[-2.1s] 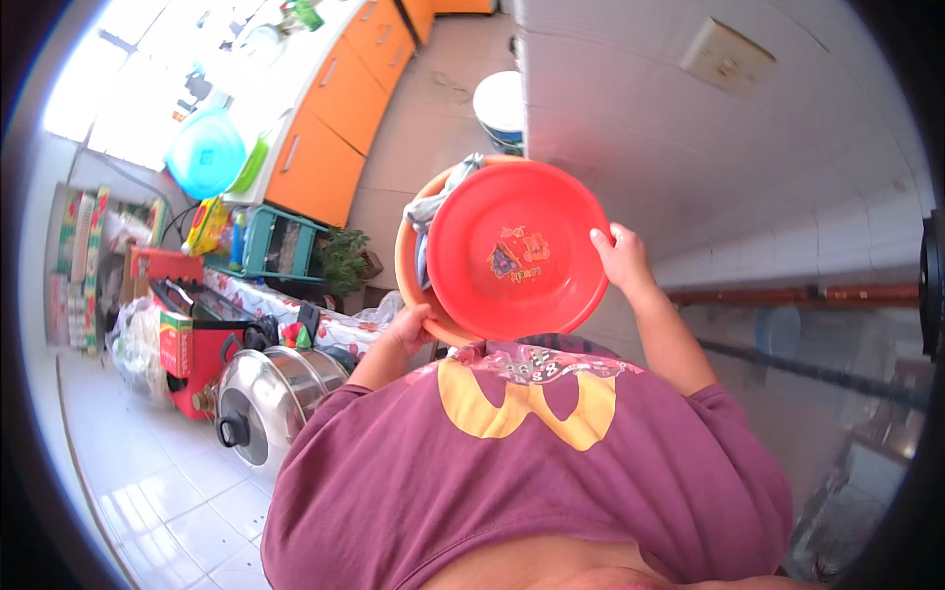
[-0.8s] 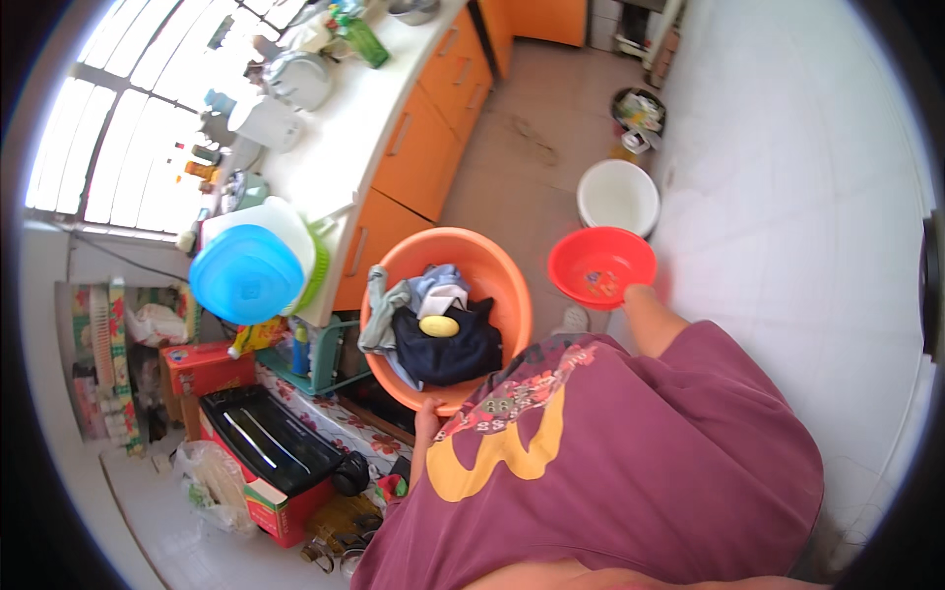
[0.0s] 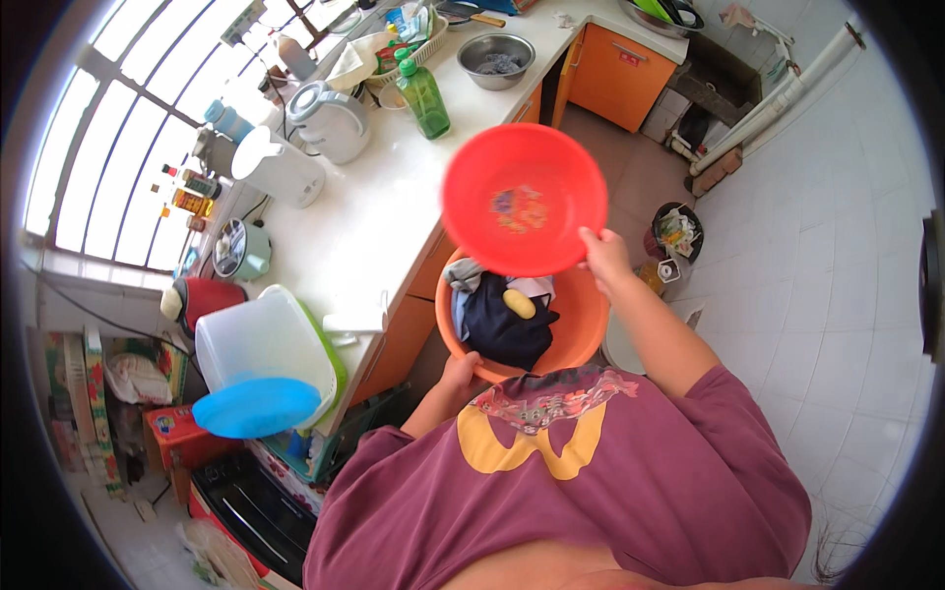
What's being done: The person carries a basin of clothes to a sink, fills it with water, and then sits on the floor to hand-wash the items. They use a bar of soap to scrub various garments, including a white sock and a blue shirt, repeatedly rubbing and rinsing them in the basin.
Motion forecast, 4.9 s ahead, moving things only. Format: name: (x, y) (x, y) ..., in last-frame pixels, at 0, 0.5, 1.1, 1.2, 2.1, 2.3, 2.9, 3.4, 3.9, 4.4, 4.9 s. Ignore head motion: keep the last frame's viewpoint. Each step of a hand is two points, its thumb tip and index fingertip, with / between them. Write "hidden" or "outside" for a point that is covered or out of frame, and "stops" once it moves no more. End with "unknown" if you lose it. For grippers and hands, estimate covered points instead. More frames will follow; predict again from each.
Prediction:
red plastic basin: (524, 199) (383, 197) (411, 179) (411, 179) hidden hidden hidden hidden hidden hidden hidden
orange plastic basin: (523, 313) (584, 216) (624, 137) (635, 125) (723, 84) (724, 80) (720, 77) (723, 78) (722, 75) (714, 86) (703, 90)
bundle of black, blue and pale clothes: (503, 314) (565, 204) (610, 134) (624, 120) (714, 77) (716, 73) (712, 70) (714, 71) (715, 69) (705, 84) (701, 84)
yellow bar of soap: (518, 302) (611, 172) (662, 80) (671, 70) (736, 40) stops
left hand: (480, 359)/(481, 355) (535, 261)/(538, 261) (589, 164)/(584, 161) (599, 147)/(597, 146) (693, 78)/(690, 77) (699, 75)/(695, 75) (701, 76)/(697, 76) (703, 76)/(699, 76) (703, 74)/(699, 74) (695, 85)/(689, 85) (687, 90)/(681, 91)
right hand: (584, 226)/(580, 235) (414, 202)/(412, 210) (662, 100)/(658, 103) (687, 98)/(682, 102) (768, 92)/(766, 94) (760, 72)/(757, 73) (746, 37)/(755, 44) (748, 46)/(750, 41) (746, 55)/(750, 57) (713, 84)/(719, 88) (719, 79)/(716, 78)

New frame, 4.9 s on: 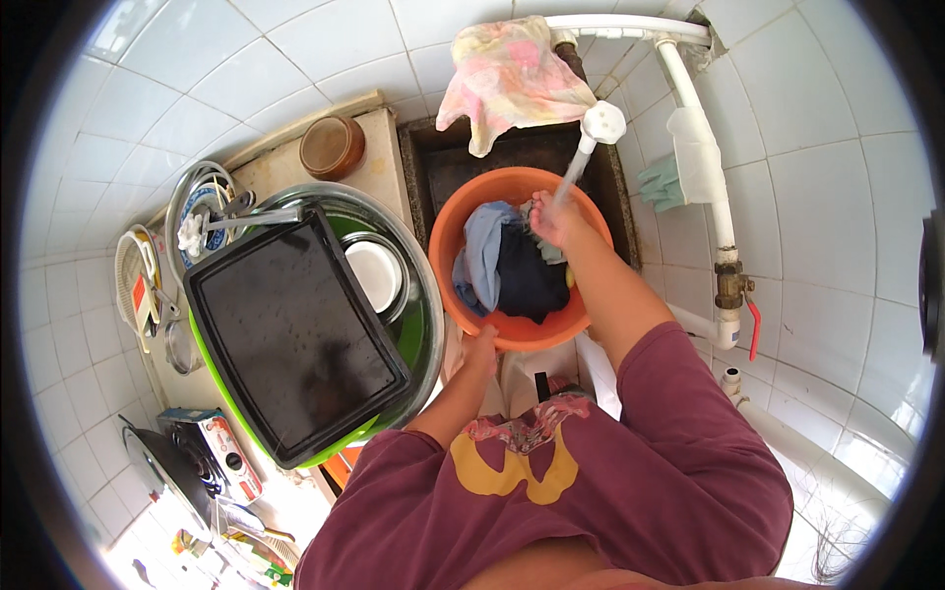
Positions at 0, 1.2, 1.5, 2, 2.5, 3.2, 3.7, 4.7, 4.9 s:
bundle of black, blue and pale clothes: (512, 261) (516, 270) (507, 276) (513, 257) (523, 265) (521, 264) (526, 264) (538, 269) (533, 269)
right hand: (541, 192)/(534, 195) (532, 248)/(541, 223) (506, 262)/(511, 242) (509, 241)/(522, 211) (525, 262)/(554, 248) (550, 241)/(580, 229) (532, 230)/(544, 226) (545, 273)/(551, 230) (512, 283)/(511, 249)

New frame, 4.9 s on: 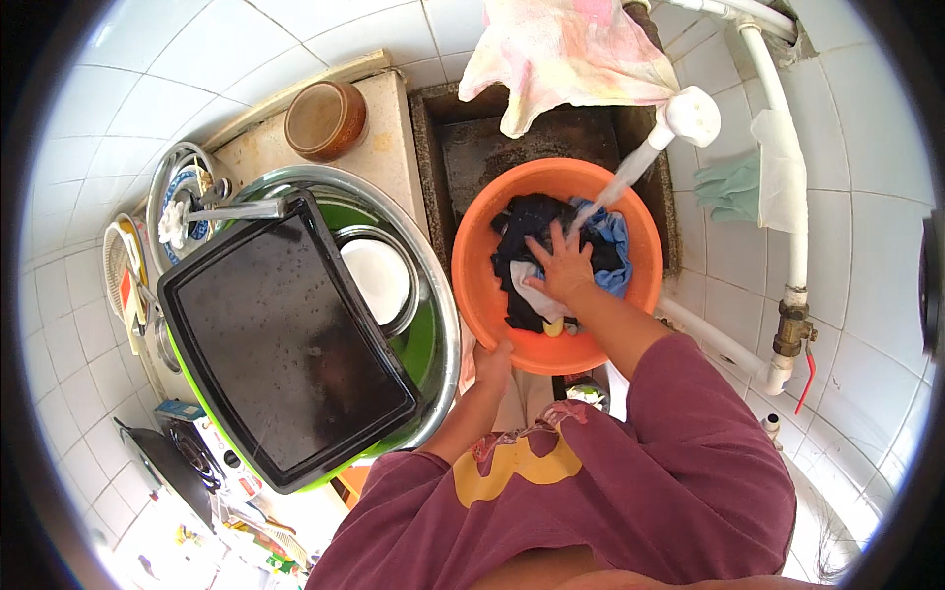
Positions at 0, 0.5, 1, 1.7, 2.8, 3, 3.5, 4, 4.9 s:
yellow bar of soap: (554, 326) (554, 326) (554, 326) (554, 326) (554, 326) (554, 326) (566, 204) (567, 217) (568, 239)
left hand: (506, 340)/(499, 326) (509, 336)/(500, 320) (508, 335)/(498, 317) (508, 335)/(499, 318) (505, 333)/(496, 316) (505, 339)/(497, 322) (505, 337)/(494, 319) (505, 339)/(493, 320) (564, 269)/(555, 230)
right hand: (535, 278)/(535, 239) (576, 258)/(585, 222) (548, 229)/(555, 209) (539, 231)/(556, 206) (574, 249)/(597, 245) (521, 296)/(534, 247) (535, 218)/(562, 205) (558, 206)/(565, 206) (578, 197)/(562, 206)

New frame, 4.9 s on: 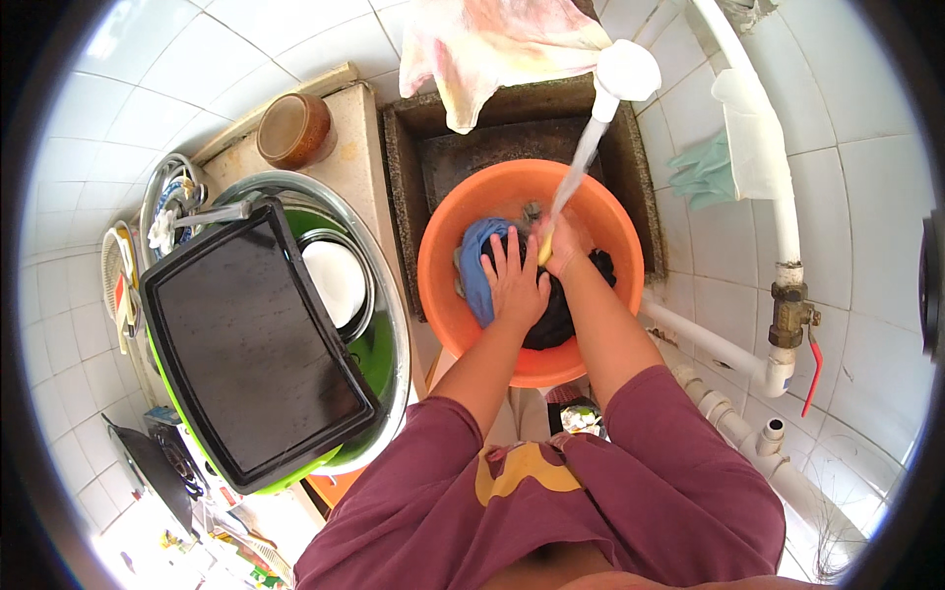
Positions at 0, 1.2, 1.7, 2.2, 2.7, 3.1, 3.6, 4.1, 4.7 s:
yellow bar of soap: (546, 248) hidden hidden hidden hidden hidden hidden hidden (586, 249)
left hand: (543, 279)/(532, 239) (520, 261)/(496, 235) (515, 257)/(494, 232) (513, 260)/(492, 234) (497, 248)/(462, 247) (483, 247)/(484, 249) (493, 263)/(475, 244) (504, 242)/(501, 227) (491, 260)/(476, 232)
right hand: (558, 205)/(542, 216) (522, 223)/(527, 211) (533, 219)/(549, 207) (533, 234)/(541, 222) (538, 255)/(544, 237) (536, 228)/(557, 214) (558, 239)/(570, 215) (544, 231)/(563, 222) (555, 256)/(574, 241)

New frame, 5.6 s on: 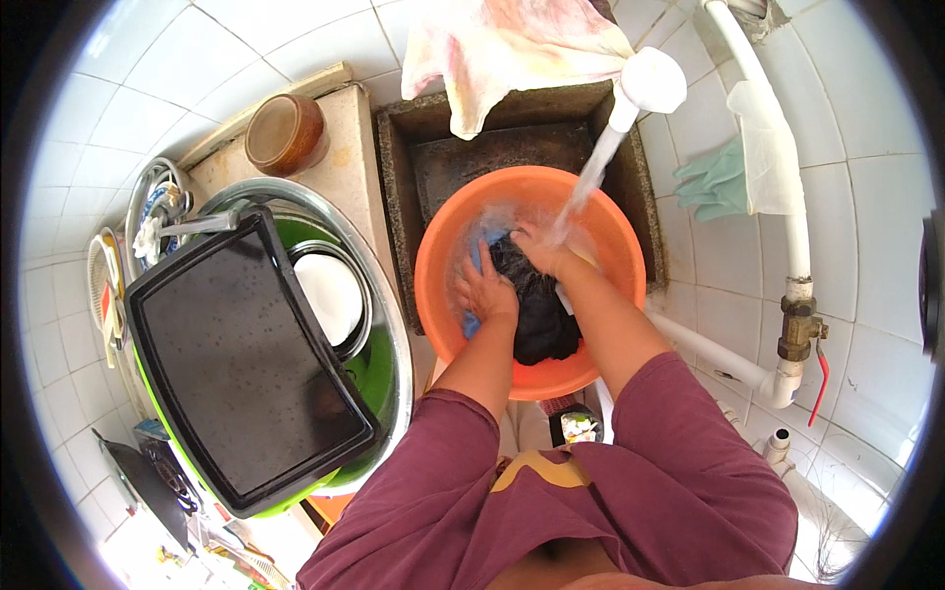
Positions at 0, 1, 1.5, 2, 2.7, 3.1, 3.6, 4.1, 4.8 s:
orange plastic basin: (530, 282) (530, 282) (530, 282) (530, 282) (534, 290) (537, 341) (532, 457) (429, 557) outside
bundle of black, blue and pale clothes: (526, 292) (535, 288) (536, 288) (538, 288) (526, 295) (535, 349) (528, 453) (438, 554) outside
white tap knob: (654, 81) (654, 81) (620, 81) (640, 77) (640, 77) (640, 77) hidden hidden hidden
left hand: (497, 279)/(481, 243) (526, 265)/(489, 240) unknown
right hand: (517, 233)/(524, 220) (640, 169)/(669, 134) (601, 74)/(642, 71) (636, 195)/(651, 192) (628, 236)/(641, 242) (641, 269)/(658, 273) (655, 385)/(665, 377) (471, 517)/(492, 497) outside

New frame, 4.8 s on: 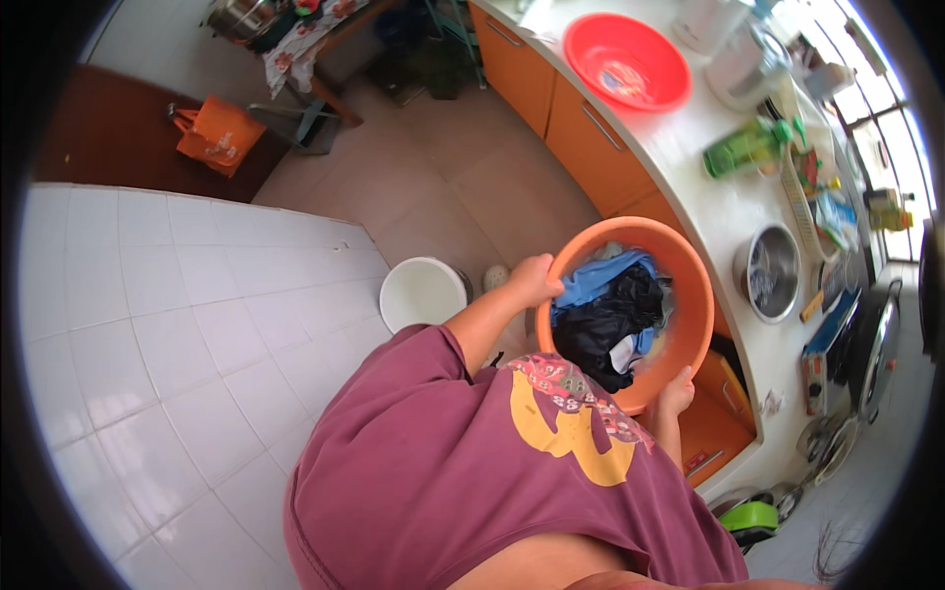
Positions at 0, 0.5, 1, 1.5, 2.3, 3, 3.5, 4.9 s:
orange plastic basin: (625, 316) (499, 168) (438, 109) (448, 87) (491, 107) (537, 186) (539, 204) (528, 227)
bundle of black, blue and pale clothes: (608, 317) (491, 183) (439, 126) (454, 99) (494, 116) (536, 190) (540, 206) (530, 224)
yellow bar of soap: hidden hidden hidden hidden hidden hidden (536, 236) (514, 257)
left hand: (560, 286)/(551, 273) (420, 179)/(408, 179) (377, 146)/(372, 152) (394, 116)/(392, 116) (460, 78)/(461, 75) (532, 148)/(534, 144) (541, 168)/(542, 162) (585, 191)/(583, 194)
right hand: (687, 366)/(673, 369) (608, 196)/(605, 217) (528, 99)/(531, 117) (518, 85)/(524, 98) (516, 171)/(508, 183) (530, 237)/(522, 236) (529, 246)/(522, 250) (495, 268)/(496, 267)

